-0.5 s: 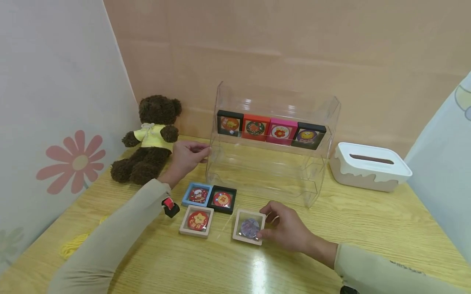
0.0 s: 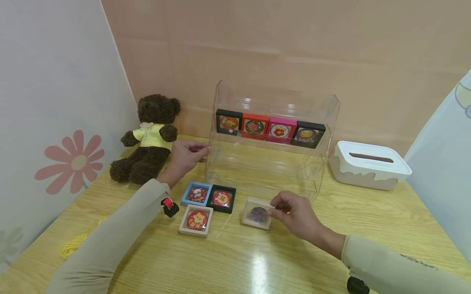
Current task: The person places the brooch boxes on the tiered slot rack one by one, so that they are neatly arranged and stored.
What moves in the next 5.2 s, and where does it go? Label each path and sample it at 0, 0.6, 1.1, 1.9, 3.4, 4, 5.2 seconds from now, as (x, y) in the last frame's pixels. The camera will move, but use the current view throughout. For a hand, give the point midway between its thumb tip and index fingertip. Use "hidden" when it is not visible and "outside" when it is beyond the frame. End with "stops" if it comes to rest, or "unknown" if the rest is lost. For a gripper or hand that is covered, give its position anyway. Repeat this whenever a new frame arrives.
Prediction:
beige box with purple brooch: (258, 214) (260, 191) (261, 168) (246, 146) (227, 150) stops
right hand: (273, 213) (277, 192) (278, 168) (262, 146) (238, 149) (238, 147) (239, 201)

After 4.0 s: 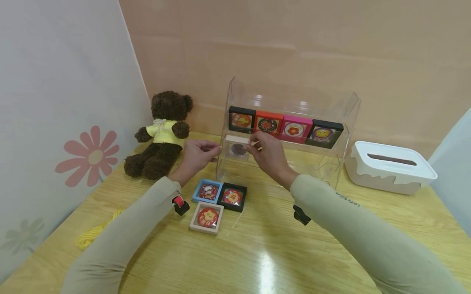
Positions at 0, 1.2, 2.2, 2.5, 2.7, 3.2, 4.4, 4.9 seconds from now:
black box with red brooch: (233, 196) (233, 196) (234, 198) (234, 198) (234, 198) (235, 198) (240, 199) (247, 191)
right hand: (250, 146) (250, 201) (245, 200) (246, 199) (246, 199) (246, 200) (253, 197) (261, 188)

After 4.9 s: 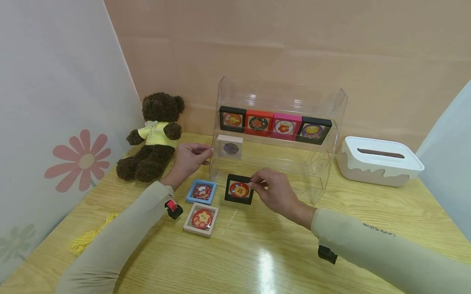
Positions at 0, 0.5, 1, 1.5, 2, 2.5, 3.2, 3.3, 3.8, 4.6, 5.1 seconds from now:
black box with red brooch: (239, 189) (245, 178) (252, 165) (261, 150) (259, 144) (256, 148) stops
right hand: (253, 186) (260, 174) (267, 161) (277, 147) (275, 141) (271, 145) (269, 148) (269, 148) (268, 148) (229, 202) (217, 223)

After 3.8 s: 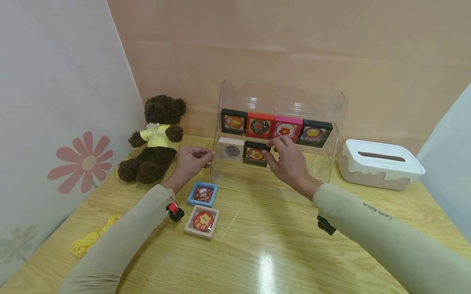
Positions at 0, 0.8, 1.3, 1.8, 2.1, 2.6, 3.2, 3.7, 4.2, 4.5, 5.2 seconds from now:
beige box with red and yellow star brooch: (202, 221) (202, 221) (202, 221) (203, 221) (203, 221) (204, 223) (211, 226) (220, 228) (230, 229) (238, 224) (257, 206)
right hand: (269, 150) (230, 204) (218, 225) (214, 220) (213, 221) (214, 224) (220, 230) (232, 231) (244, 227) (252, 223) (274, 208)

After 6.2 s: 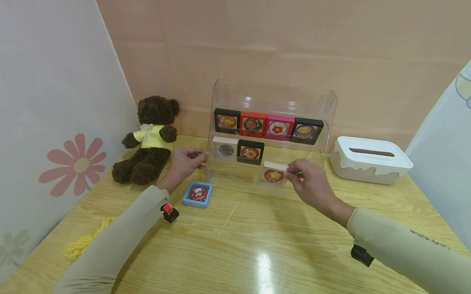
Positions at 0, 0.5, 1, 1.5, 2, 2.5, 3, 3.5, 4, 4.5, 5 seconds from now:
beige box with red and yellow star brooch: (273, 175) (280, 162) (281, 152) (279, 149) (277, 155) stops
right hand: (291, 175) (299, 162) (300, 152) (297, 148) (295, 154) (292, 155) (293, 154) (271, 186) (235, 210) (212, 197) (209, 192)

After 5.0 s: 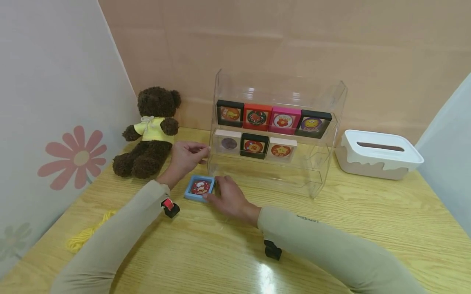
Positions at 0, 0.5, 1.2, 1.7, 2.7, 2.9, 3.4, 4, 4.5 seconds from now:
blue box with red brooch: (200, 188) (201, 194) (211, 203) (218, 205) (257, 204) (261, 201) (277, 193) (299, 180) (313, 162)
right hand: (212, 187) (212, 191) (223, 205) (234, 207) (275, 204) (280, 201) (294, 189) (317, 174) (333, 154)

